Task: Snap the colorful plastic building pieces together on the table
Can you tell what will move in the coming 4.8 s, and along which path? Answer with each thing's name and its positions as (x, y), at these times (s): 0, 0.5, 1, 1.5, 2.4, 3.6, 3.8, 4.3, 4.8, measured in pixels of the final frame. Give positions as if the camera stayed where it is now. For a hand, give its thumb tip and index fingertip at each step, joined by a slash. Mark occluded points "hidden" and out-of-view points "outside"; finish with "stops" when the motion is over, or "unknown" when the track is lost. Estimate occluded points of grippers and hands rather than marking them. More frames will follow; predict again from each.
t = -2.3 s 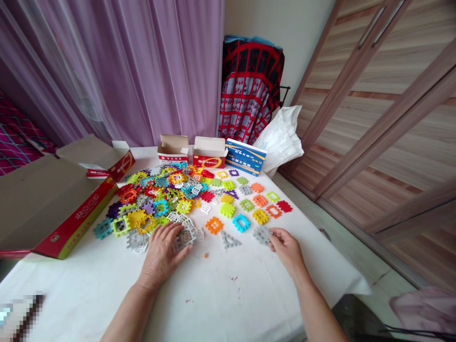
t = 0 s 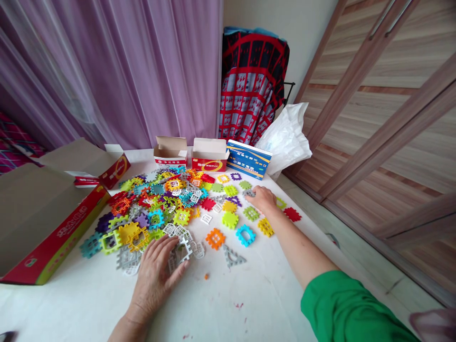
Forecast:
gray square frame piece: (182, 251) (189, 246) (193, 255) (249, 195) stops
teal square frame piece: hidden hidden hidden hidden hidden (184, 199) (189, 202) (178, 251) (177, 262)
left hand: (185, 262)/(180, 242) (194, 257)/(185, 232) (197, 268)/(183, 234) (176, 253)/(169, 231) (176, 254)/(173, 234) (144, 242)/(149, 233) (150, 243)/(155, 233) (172, 248)/(176, 248) (175, 250)/(174, 256)
right hand: (246, 196)/(253, 192) (205, 252)/(197, 233) (205, 258)/(199, 246) (251, 199)/(255, 197) (250, 198)/(254, 197) (186, 206)/(187, 206) (189, 204)/(191, 208) (185, 248)/(185, 250) (176, 278)/(175, 258)

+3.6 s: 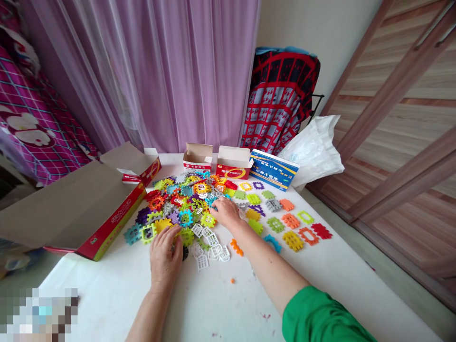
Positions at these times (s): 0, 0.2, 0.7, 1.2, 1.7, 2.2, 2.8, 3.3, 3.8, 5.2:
teal square frame piece: (212, 201) (218, 205) (209, 248) (207, 259) (216, 245) (243, 227) (236, 224) stops
left hand: (178, 237)/(182, 229) (184, 238)/(187, 229) (206, 245)/(206, 246) (209, 247)/(204, 253) (203, 242)/(205, 247) stops
right hand: (212, 208)/(213, 209) (218, 206)/(219, 211) (219, 247)/(215, 249) (207, 274)/(207, 255) (217, 256)/(219, 241) (244, 233)/(249, 223) (235, 229)/(237, 223) (230, 227)/(234, 225) (236, 248)/(242, 247) (230, 227)/(235, 223)

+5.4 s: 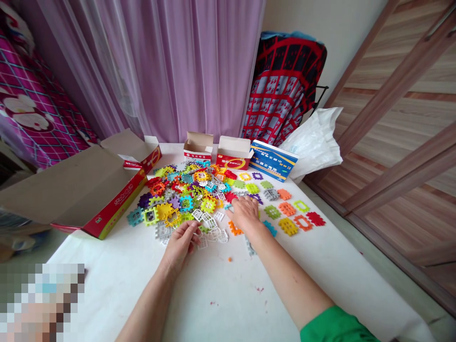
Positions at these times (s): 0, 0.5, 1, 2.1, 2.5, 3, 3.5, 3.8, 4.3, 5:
lime square frame piece: (302, 206) (302, 206) (302, 206) (302, 206) (305, 203) (296, 189) stops
left hand: (199, 222)/(200, 226) (166, 214)/(169, 218) (173, 214)/(175, 218) (202, 222)/(201, 223) (201, 223)/(199, 224) (198, 224)/(196, 225) (198, 223)/(196, 225) (200, 223)/(199, 228) (164, 216)/(169, 225) (157, 213)/(164, 221)
right hand: (226, 210)/(231, 207) (212, 212)/(211, 205) (214, 211)/(214, 204) (289, 213)/(295, 208) (303, 210)/(311, 206) (295, 193)/(299, 190) (294, 195)/(297, 192) (297, 194)/(295, 192) (218, 215)/(214, 215) (209, 226)/(210, 221)

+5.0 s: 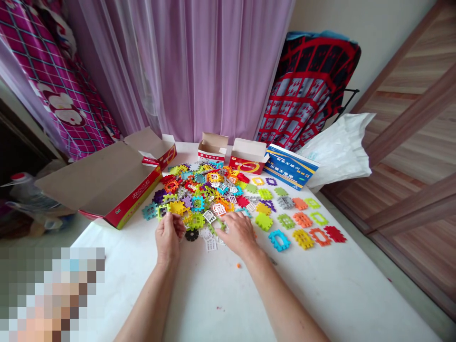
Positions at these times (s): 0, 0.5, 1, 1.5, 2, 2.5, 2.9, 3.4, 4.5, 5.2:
olive green square frame piece: (219, 226) (222, 218) (222, 217) (215, 224) (216, 224) (215, 225) (244, 213) (245, 214) (244, 217) (339, 253)
left hand: (172, 210)/(178, 218) (188, 213)/(193, 221) (206, 218)/(207, 218) (209, 221)/(208, 224) (214, 227)/(211, 228) (212, 225)/(209, 231) (192, 218)/(192, 219) (197, 220)/(196, 219) (182, 217)/(186, 214) (182, 218)/(185, 215)
right hand: (220, 227)/(221, 223) (224, 225)/(223, 217) (224, 227)/(226, 210) (217, 232)/(218, 212) (216, 233)/(218, 216) (215, 234)/(219, 217) (241, 221)/(246, 210) (243, 223)/(249, 211) (245, 226)/(250, 214) (338, 262)/(345, 255)

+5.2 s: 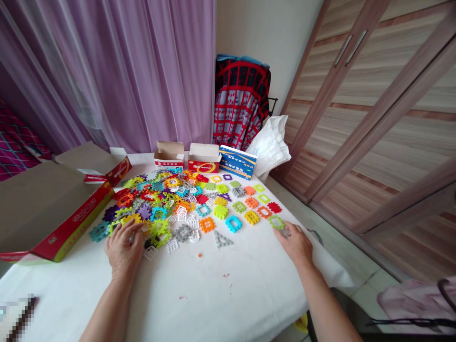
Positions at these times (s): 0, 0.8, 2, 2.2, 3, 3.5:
lime square grid piece: (160, 228) (160, 228) (159, 231) (158, 229) (255, 233) (254, 232)
left hand: (138, 229)/(142, 226) (139, 228)/(142, 226) (129, 250)/(136, 240) (131, 248)/(137, 239) (129, 246)/(132, 239) (131, 245)/(133, 239)
right hand: (276, 229)/(281, 223) (283, 225)/(287, 220) (162, 235)/(163, 225) (162, 235)/(163, 224) (257, 239)/(260, 230) (258, 241)/(260, 235)

